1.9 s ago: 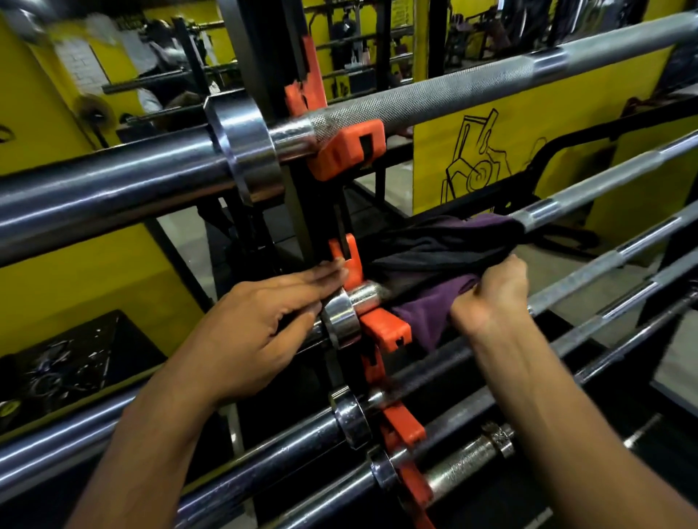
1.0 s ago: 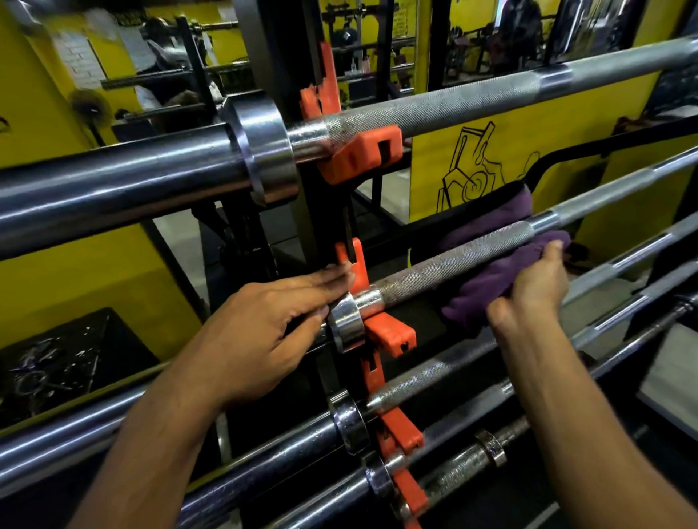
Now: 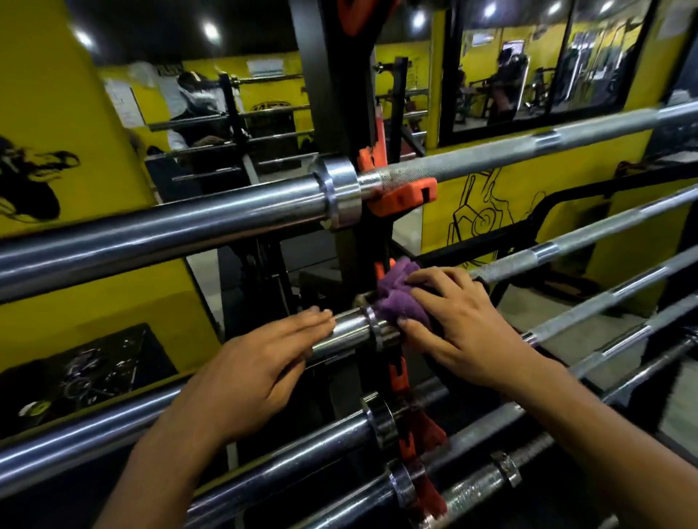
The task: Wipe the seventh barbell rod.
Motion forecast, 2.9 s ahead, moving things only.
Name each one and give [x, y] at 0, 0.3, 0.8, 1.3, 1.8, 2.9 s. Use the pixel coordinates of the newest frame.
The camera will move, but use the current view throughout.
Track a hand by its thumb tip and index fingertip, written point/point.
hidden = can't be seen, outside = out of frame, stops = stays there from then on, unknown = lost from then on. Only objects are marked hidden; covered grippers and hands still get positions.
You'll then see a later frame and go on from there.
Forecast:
purple and black cleaning cloth: [412, 305] [455, 349] [374, 328] [402, 350] [353, 358] [403, 479]
left hand: [303, 357]/[334, 319] [298, 350]/[330, 319] [291, 383]/[310, 341] [288, 377]/[312, 330] [291, 370]/[312, 322] [289, 363]/[310, 320]
right hand: [402, 318]/[399, 304] [407, 305]/[414, 305] [334, 324]/[349, 296] [412, 373]/[387, 348] [347, 331]/[348, 304] [438, 404]/[424, 395]

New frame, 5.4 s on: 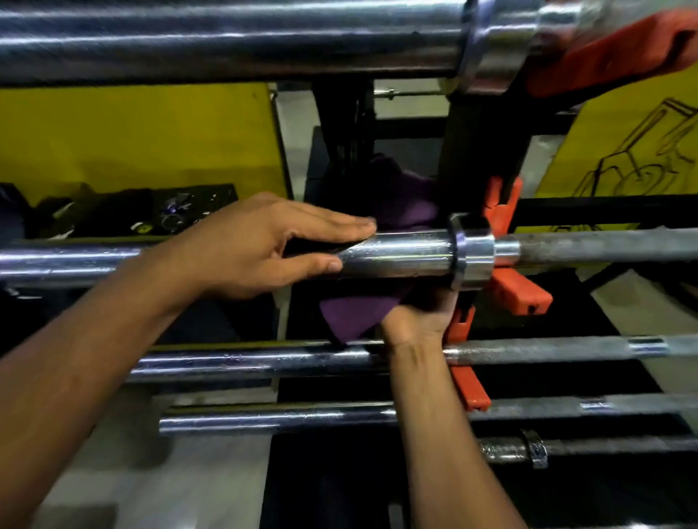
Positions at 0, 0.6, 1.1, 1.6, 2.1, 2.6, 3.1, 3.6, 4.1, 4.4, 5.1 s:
purple and black cleaning cloth: hidden [394, 402] [278, 514] [245, 499] outside [355, 250] [364, 259] [352, 255] [330, 230] [305, 257] [192, 262]
left hand: [339, 263]/[371, 220] [343, 264]/[378, 215] [298, 449]/[347, 392] [270, 466]/[288, 422] [111, 353]/[197, 281] [160, 286]/[199, 251] [124, 290]/[189, 246] [122, 292]/[184, 247] [109, 290]/[151, 239] [59, 294]/[113, 238] [66, 291]/[120, 238]

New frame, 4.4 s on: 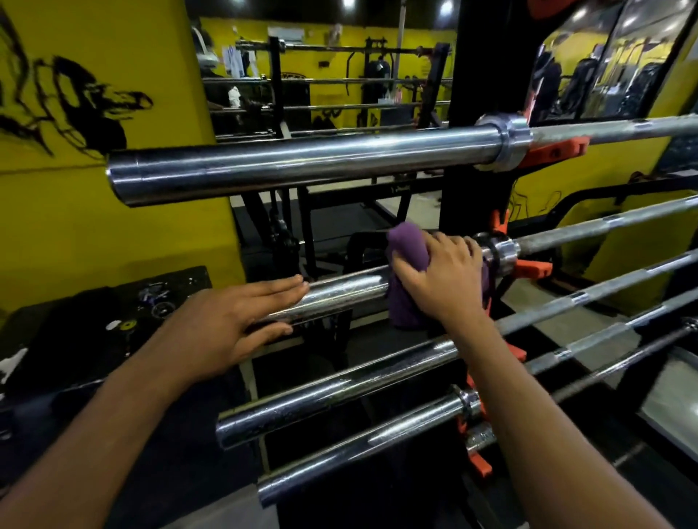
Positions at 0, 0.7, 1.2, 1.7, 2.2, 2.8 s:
purple and black cleaning cloth: [412, 275] [344, 294] [362, 302] [447, 360] [463, 397] [448, 452]
left hand: [288, 328]/[310, 281] [289, 326]/[308, 282] [292, 329]/[312, 282] [290, 330]/[312, 282] [443, 482]/[442, 407] outside/[440, 511]
right hand: [393, 257]/[409, 250] [334, 305]/[346, 270] [354, 313]/[363, 274] [473, 355]/[442, 331] [491, 376]/[479, 367] [466, 395]/[447, 396]

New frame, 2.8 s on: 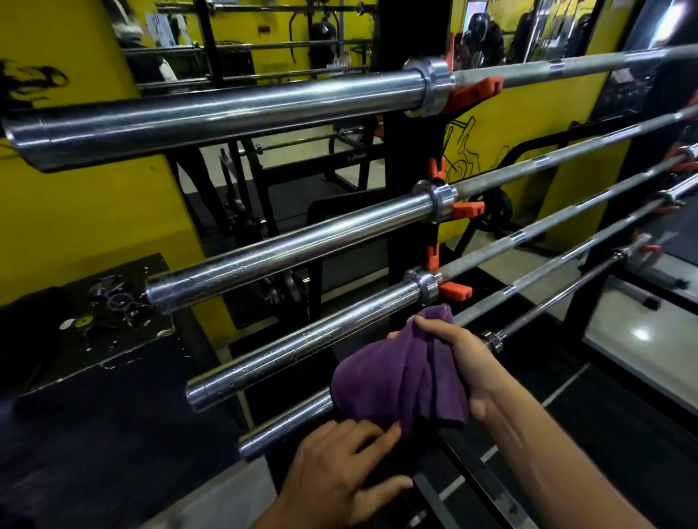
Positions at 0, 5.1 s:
purple and black cleaning cloth: [401, 376] [182, 317]
left hand: [398, 466]/[397, 425] [94, 138]/[123, 89]
right hand: [412, 325]/[398, 330] [212, 280]/[166, 299]

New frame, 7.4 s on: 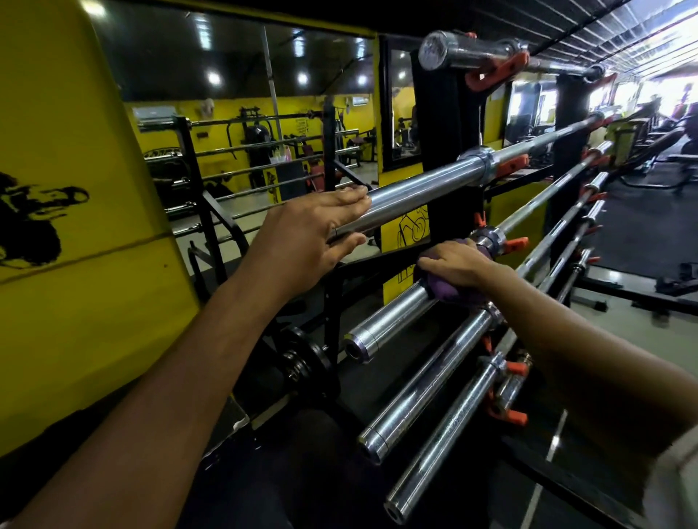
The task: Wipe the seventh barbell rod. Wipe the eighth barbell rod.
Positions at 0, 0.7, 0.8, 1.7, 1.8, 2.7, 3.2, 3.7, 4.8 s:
purple and black cleaning cloth: [449, 278] [379, 322] [384, 326] outside outside outside outside outside outside
left hand: [358, 238]/[364, 193] [364, 234]/[371, 191] [364, 235]/[371, 191] outside outside outside outside outside outside
right hand: [418, 260]/[428, 274] [370, 381]/[338, 351] [387, 386]/[345, 362] outside outside outside outside outside outside

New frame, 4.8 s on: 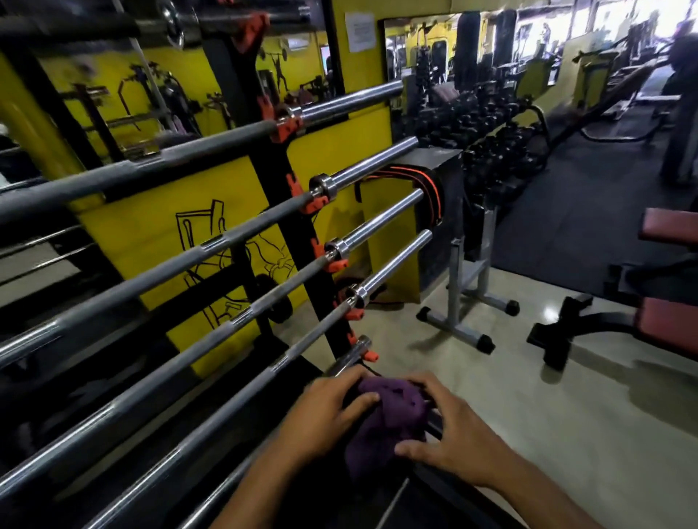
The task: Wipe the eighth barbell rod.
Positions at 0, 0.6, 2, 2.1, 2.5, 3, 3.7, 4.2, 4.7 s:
purple and black cleaning cloth: [387, 420] [346, 287] [426, 209] [419, 200] [399, 201] [400, 201] [391, 205] [371, 222] [374, 222]
left hand: [379, 394]/[376, 384] [347, 266]/[349, 267] [369, 231]/[373, 213] [369, 233]/[374, 214] [363, 239]/[374, 218] [364, 240]/[374, 218] [363, 230]/[368, 215] [336, 254]/[343, 239] [334, 253]/[339, 242]
right hand: [391, 446]/[395, 385] [393, 255]/[394, 249] [432, 192]/[437, 195] [420, 187]/[426, 177] [389, 196]/[392, 199] [393, 191]/[395, 194] [387, 189]/[387, 191] [360, 212]/[365, 217] [356, 215]/[366, 222]

